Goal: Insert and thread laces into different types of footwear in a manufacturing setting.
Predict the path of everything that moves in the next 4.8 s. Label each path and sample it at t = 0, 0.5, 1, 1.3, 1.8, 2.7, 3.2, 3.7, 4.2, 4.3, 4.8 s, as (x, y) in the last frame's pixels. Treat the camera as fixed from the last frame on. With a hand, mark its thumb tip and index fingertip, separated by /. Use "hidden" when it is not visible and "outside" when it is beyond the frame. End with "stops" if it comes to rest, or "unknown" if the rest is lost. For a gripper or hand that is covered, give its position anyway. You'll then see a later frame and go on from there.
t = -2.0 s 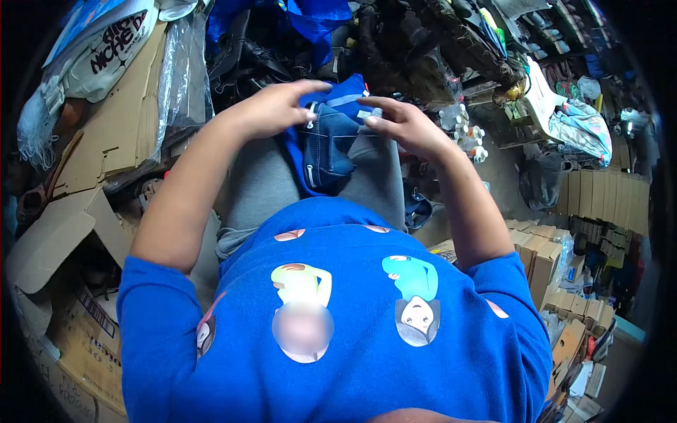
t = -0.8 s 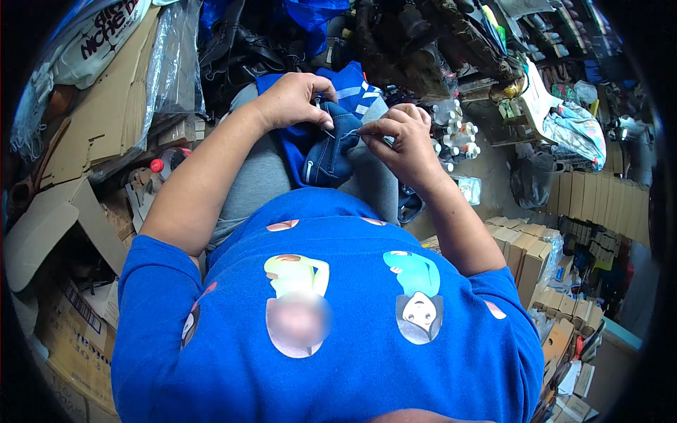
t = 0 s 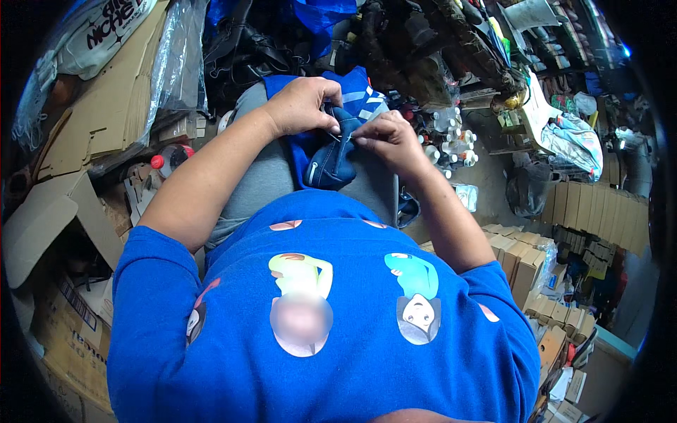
thin white lacing thread with needles: (343, 137) (334, 134) (333, 136) (336, 138) (334, 135) (333, 126) (328, 130) (330, 125) (341, 123) stops
left hand: (331, 129)/(335, 108) (306, 128)/(317, 123) (309, 135)/(320, 129) (311, 137)/(329, 134) (309, 131)/(323, 132) (306, 128)/(301, 121) (295, 131)/(308, 134) (283, 55)/(287, 60) (320, 106)/(329, 92) (319, 114)/(330, 95) (326, 122)/(334, 103)
right hand: (358, 147)/(355, 138) (371, 147)/(352, 136) (370, 145)/(352, 136) (366, 147)/(349, 136) (366, 148)/(350, 137) (355, 130)/(360, 129) (357, 134)/(346, 130) (398, 74)/(382, 83) (380, 121)/(372, 113) (369, 137)/(367, 133) (363, 134)/(360, 127)

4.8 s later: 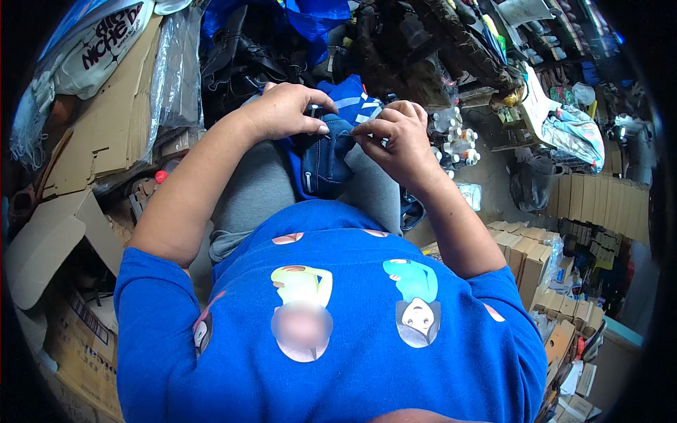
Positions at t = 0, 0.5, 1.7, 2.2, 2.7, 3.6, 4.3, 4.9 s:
thin white lacing thread with needles: (342, 133) (337, 144) (330, 137) (333, 139) (330, 137) (324, 131) (336, 131) (321, 134)
left hand: (325, 132)/(332, 112) (320, 139)/(330, 119) (309, 139)/(314, 134) (313, 139)/(323, 135) (301, 138)/(321, 133) (290, 120)/(295, 110) (301, 135)/(312, 134) (246, 136)/(249, 129)
right hand: (362, 143)/(359, 136) (362, 148)/(354, 140) (370, 144)/(349, 135) (355, 142)/(347, 136) (349, 143)/(343, 134) (346, 140)/(353, 139) (355, 139)/(354, 134) (393, 136)/(396, 137)

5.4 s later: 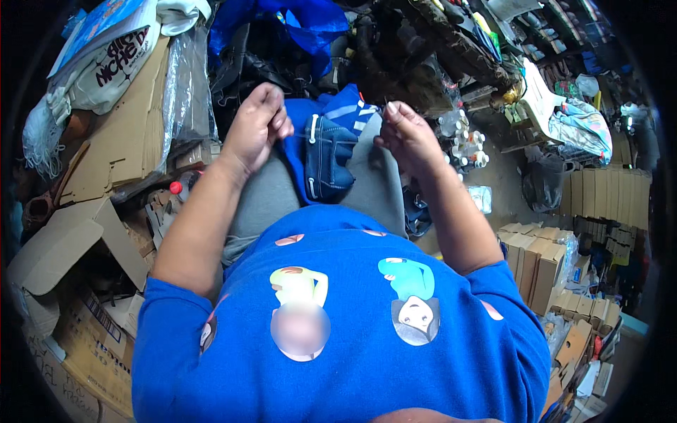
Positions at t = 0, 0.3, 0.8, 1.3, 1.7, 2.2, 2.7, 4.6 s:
left hand: (279, 89)/(279, 105) (317, 135)/(329, 119) (319, 138)/(330, 121) (324, 148)/(329, 133) (326, 141)/(330, 124) (323, 143)/(331, 130) (298, 138)/(313, 124) (299, 144)/(317, 138)
right hand: (388, 107)/(385, 114) (367, 150)/(364, 143) (362, 145)/(360, 140) (361, 152)/(353, 145) (352, 153)/(349, 144) (344, 149)/(344, 144) (360, 147)/(348, 139) (354, 137)/(356, 131)

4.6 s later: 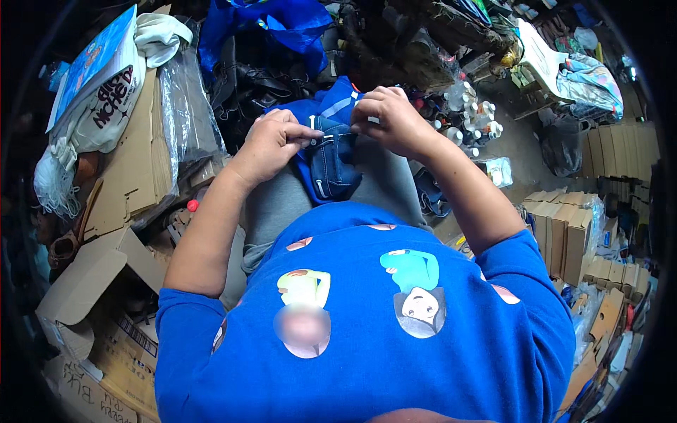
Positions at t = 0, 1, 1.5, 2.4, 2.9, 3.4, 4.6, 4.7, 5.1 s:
thin white lacing thread with needles: (335, 135) (329, 135) (332, 138) (323, 140) (325, 137) (336, 133) (354, 144) stops
left hand: (301, 145)/(317, 135) (313, 146)/(316, 132) (317, 140)/(312, 135) (266, 149)/(262, 147) (261, 101)/(264, 118) (311, 127)/(321, 109) (337, 146)/(343, 131) (337, 146)/(342, 132) (334, 146)/(337, 132)
right hand: (354, 128)/(356, 122) (345, 141)/(343, 133) (345, 138)/(352, 131) (386, 127)/(391, 122) (366, 93)/(369, 103) (360, 127)/(353, 118) (370, 142)/(364, 136) (367, 143)/(362, 137) (363, 140)/(360, 133)

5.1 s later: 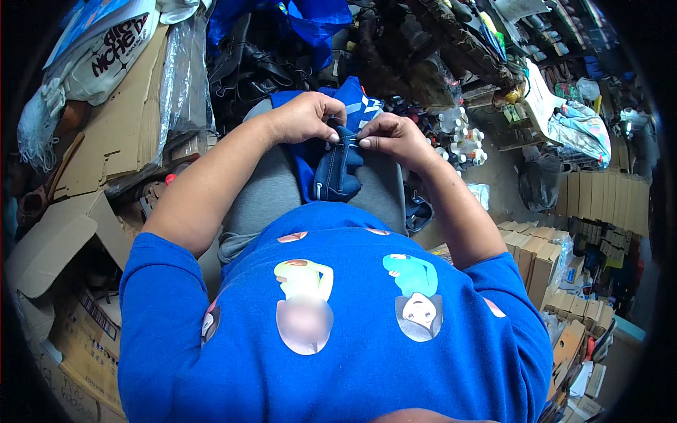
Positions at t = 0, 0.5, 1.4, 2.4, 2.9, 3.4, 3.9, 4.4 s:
blue denim shoe upper: (337, 164) (331, 162) (332, 161) (328, 158) stops
thin white lacing thread with needles: (348, 144) (342, 138) (343, 139) (330, 140) stops
left hand: (333, 145)/(338, 132) (328, 140)/(334, 127) (324, 142)/(331, 131) (290, 140)/(301, 126) (274, 147)/(265, 134) (298, 136)/(308, 126) (305, 139)/(312, 133) (290, 145)/(307, 137)
right hand: (362, 145)/(360, 138) (352, 146)/(353, 139) (362, 145)/(351, 135) (362, 149)/(347, 139) (354, 159)/(337, 146) (366, 136)/(346, 131) (353, 136)/(345, 131) (352, 143)/(339, 136)

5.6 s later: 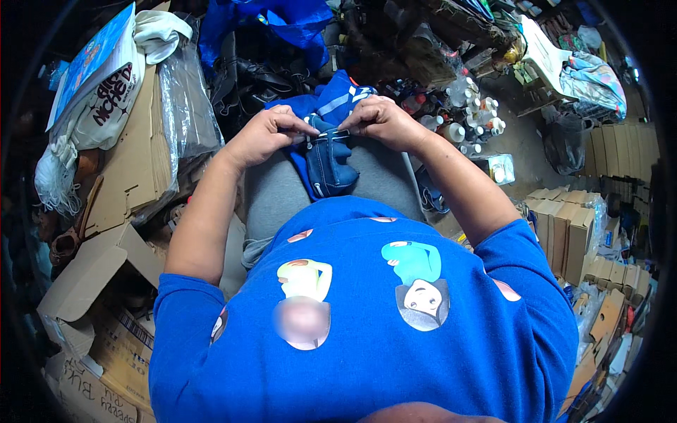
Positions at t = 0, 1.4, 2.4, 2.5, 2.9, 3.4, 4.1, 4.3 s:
left hand: (297, 143)/(314, 135) (289, 141)/(303, 131) (304, 134)/(316, 129) (306, 134)/(318, 128) (306, 136)/(317, 130) (293, 142)/(289, 133) (306, 141)/(301, 137) (309, 141)/(301, 137)
right hand: (354, 134)/(342, 129) (368, 128)/(346, 125) (347, 131)/(341, 127) (348, 134)/(341, 129) (353, 139)/(343, 129) (356, 133)/(358, 126) (343, 139)/(348, 135) (341, 136)/(348, 133)

